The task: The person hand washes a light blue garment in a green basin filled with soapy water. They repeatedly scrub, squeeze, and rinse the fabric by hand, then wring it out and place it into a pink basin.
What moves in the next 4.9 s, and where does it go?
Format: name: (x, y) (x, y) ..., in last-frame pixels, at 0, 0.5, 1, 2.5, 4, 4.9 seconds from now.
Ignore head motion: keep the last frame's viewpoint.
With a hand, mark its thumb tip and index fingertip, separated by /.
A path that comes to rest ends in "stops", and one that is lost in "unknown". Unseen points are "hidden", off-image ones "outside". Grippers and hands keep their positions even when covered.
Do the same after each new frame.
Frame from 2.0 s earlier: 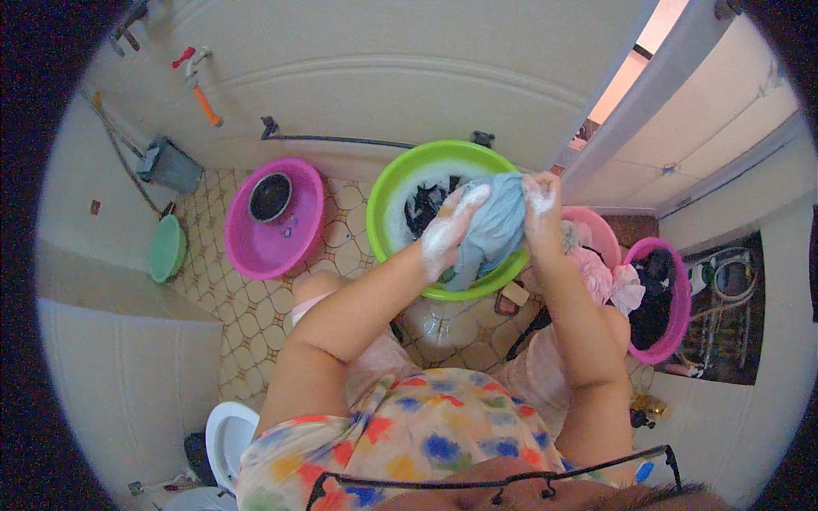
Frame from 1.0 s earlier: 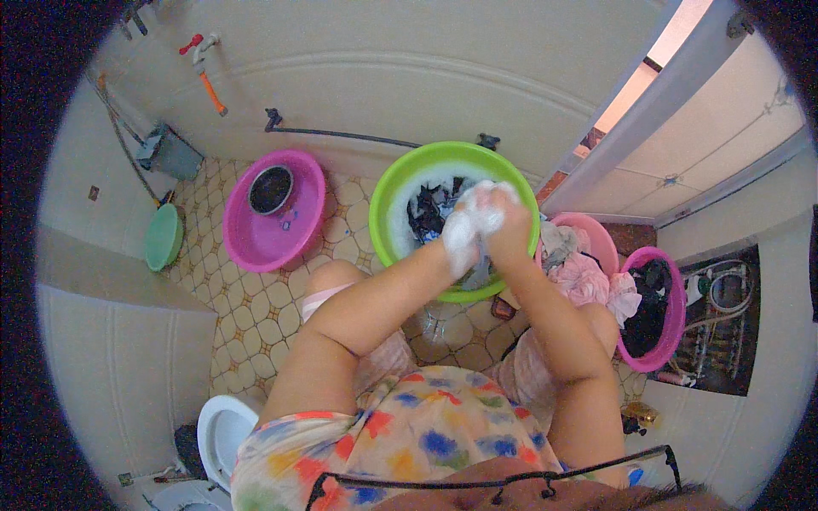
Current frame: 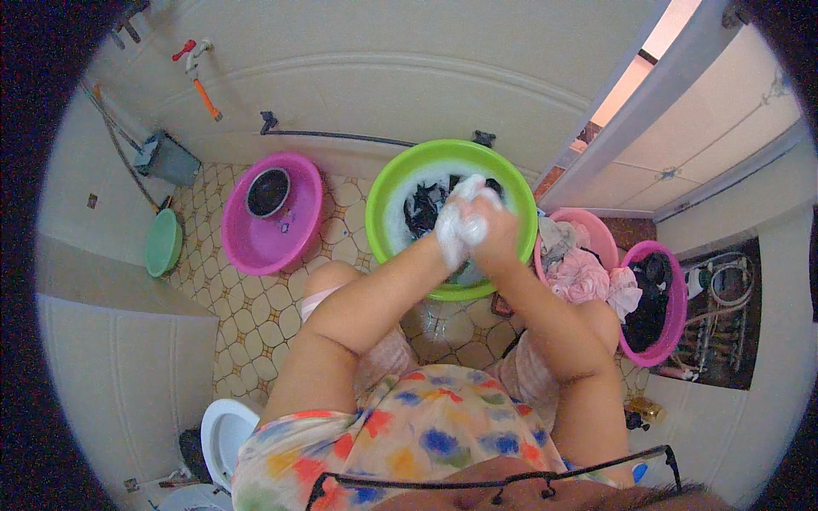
light blue garment: (467, 266) (460, 271) (454, 276) (488, 237) (479, 224) (469, 270)
left hand: (478, 187)/(492, 194) (472, 187)/(488, 193) (467, 188)/(479, 193) (481, 187)/(500, 191) (458, 173)/(459, 165) (484, 221)/(486, 204)
right hand: (466, 209)/(471, 212) (459, 218)/(462, 217) (452, 219)/(461, 219) (511, 179)/(506, 182) (515, 191)/(510, 186) (461, 210)/(469, 207)

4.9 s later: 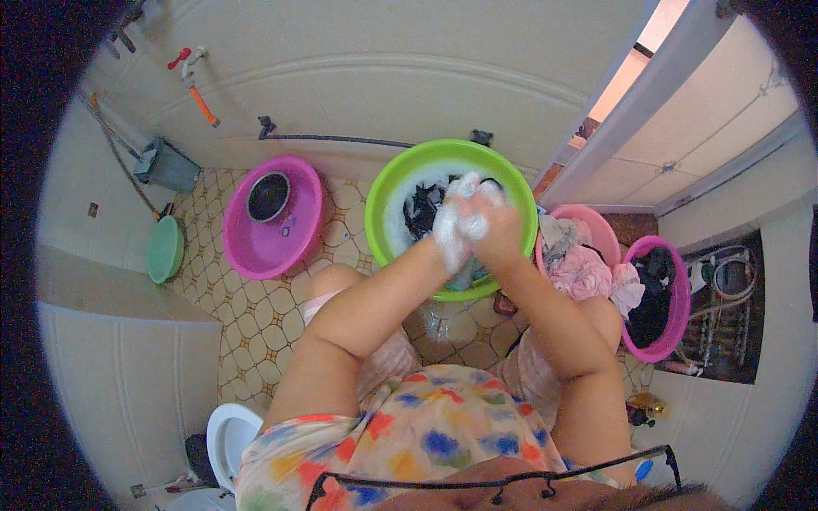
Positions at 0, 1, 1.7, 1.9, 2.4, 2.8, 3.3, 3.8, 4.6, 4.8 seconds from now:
light blue garment: (468, 271) (463, 270) (490, 233) (466, 271) (461, 274) (485, 247) (480, 252) (480, 252) (484, 241) (472, 267)
left hand: (482, 220)/(482, 203) (468, 184)/(484, 191) (487, 187)/(505, 188) (473, 183)/(485, 192) (480, 198)/(490, 206) (486, 188)/(507, 190) (479, 189)/(493, 192) stops
right hand: (457, 211)/(465, 208) (470, 193)/(482, 205) (487, 182)/(490, 188) (462, 208)/(466, 207) (457, 213)/(465, 214) (480, 192)/(484, 192) (474, 198)/(477, 192) (474, 204)/(476, 198) (482, 190)/(488, 197) (473, 199)/(479, 207)

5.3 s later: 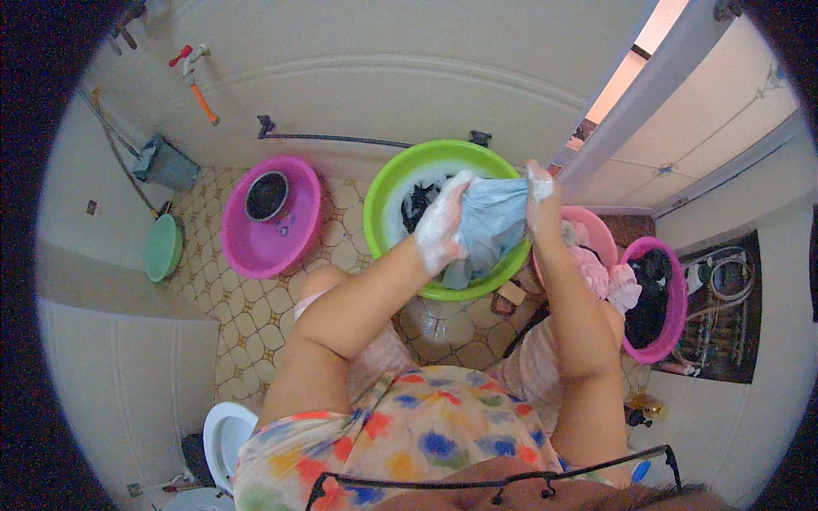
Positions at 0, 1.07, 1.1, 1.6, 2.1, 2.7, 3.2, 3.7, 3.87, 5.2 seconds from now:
light blue garment: (489, 224) (464, 221) (463, 221) (487, 235) (467, 220) (484, 224) (468, 257) (454, 266) (470, 261) (486, 214)
left hand: (474, 174)/(511, 184) (431, 167)/(447, 167) (430, 167)/(445, 167) (487, 228)/(486, 212) (441, 161)/(448, 172) (472, 173)/(485, 180) (475, 197)/(498, 182) (465, 181)/(478, 185) (477, 179)/(483, 186) (456, 163)/(484, 174)
right hand: (531, 166)/(523, 178) (514, 207)/(515, 204) (515, 206)/(515, 207) (530, 195)/(518, 199) (514, 206)/(514, 204) (502, 180)/(504, 178) (466, 191)/(472, 200) (451, 206)/(456, 205) (470, 186)/(478, 196) (541, 156)/(532, 168)

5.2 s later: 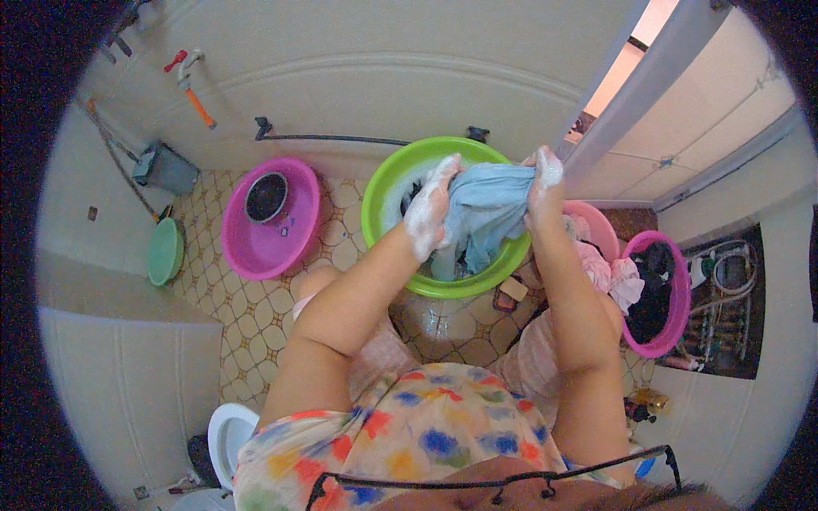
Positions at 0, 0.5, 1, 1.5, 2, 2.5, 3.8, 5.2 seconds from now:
light blue garment: (487, 211) (463, 236) (457, 265) (472, 233) (492, 224) (476, 227) (477, 228) (462, 254)
left hand: (456, 160)/(484, 170) (467, 171)/(484, 179) (471, 206)/(467, 195) (482, 185)/(494, 179) (484, 226)/(484, 214) (464, 181)/(474, 183) (473, 203)/(484, 192) (466, 171)/(475, 179)
right hand: (541, 151)/(532, 164) (467, 200)/(467, 197) (443, 215)/(449, 205) (481, 186)/(486, 172) (529, 171)/(519, 169) (499, 178)/(508, 171) (497, 212)/(493, 203) (465, 193)/(475, 194)

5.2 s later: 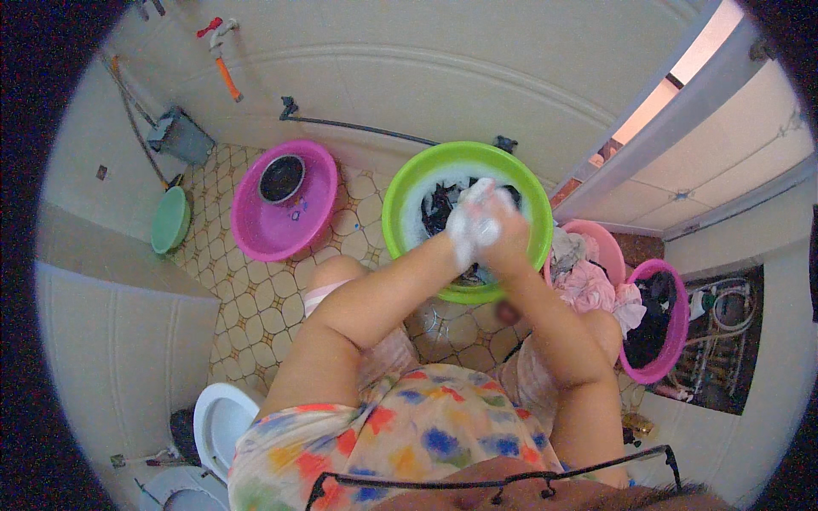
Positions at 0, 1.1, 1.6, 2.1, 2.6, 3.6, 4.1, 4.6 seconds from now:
light blue garment: (473, 271) (469, 272) (473, 273) (475, 274) (477, 275) (491, 267) (474, 276) (490, 234)
left hand: (486, 187)/(495, 197) (488, 181)/(495, 192) (488, 191)/(493, 201) (492, 185)/(492, 197) (493, 200)/(498, 213) (502, 200)/(515, 205) (491, 199)/(502, 208) (469, 172)/(482, 185)
right hand: (483, 209)/(493, 211) (465, 224)/(476, 221) (466, 225)/(482, 216) (470, 221)/(480, 217) (474, 213)/(485, 219) (493, 202)/(498, 207) (472, 224)/(478, 223) (529, 199)/(507, 203)

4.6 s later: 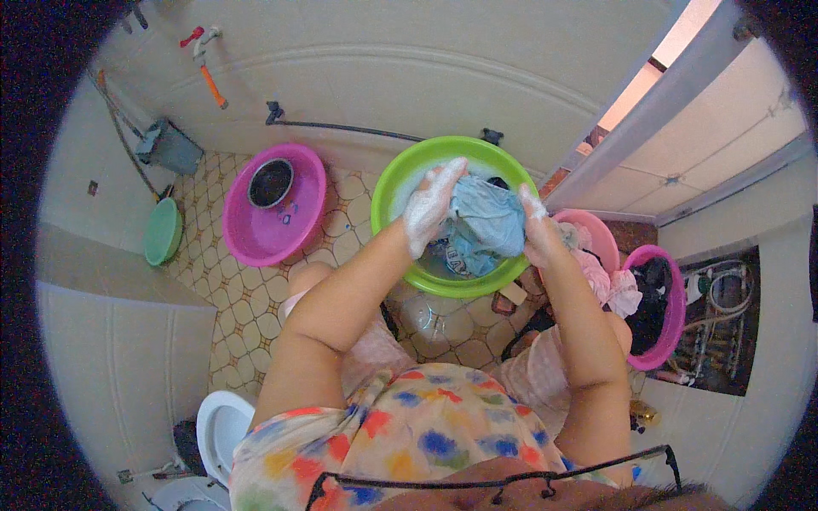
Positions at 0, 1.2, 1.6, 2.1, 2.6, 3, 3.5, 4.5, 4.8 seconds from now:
light blue garment: (483, 224) (501, 237) (482, 222) (500, 226) (490, 251) (502, 233) (500, 234) (495, 225) (520, 204)
left hand: (460, 163)/(473, 175) (499, 233)/(494, 223) (471, 180)/(471, 173) (494, 184)/(503, 183) (489, 201)/(510, 192) (507, 186)/(525, 186) (504, 187)/(520, 187) (485, 170)/(507, 177) (512, 223)/(513, 217)
right hand: (521, 188)/(499, 193) (520, 211)/(511, 205) (510, 226)/(510, 209) (519, 184)/(526, 174) (490, 190)/(495, 183) (506, 181)/(508, 177) (504, 187)/(504, 176) (512, 192)/(504, 190) (554, 166)/(544, 163)

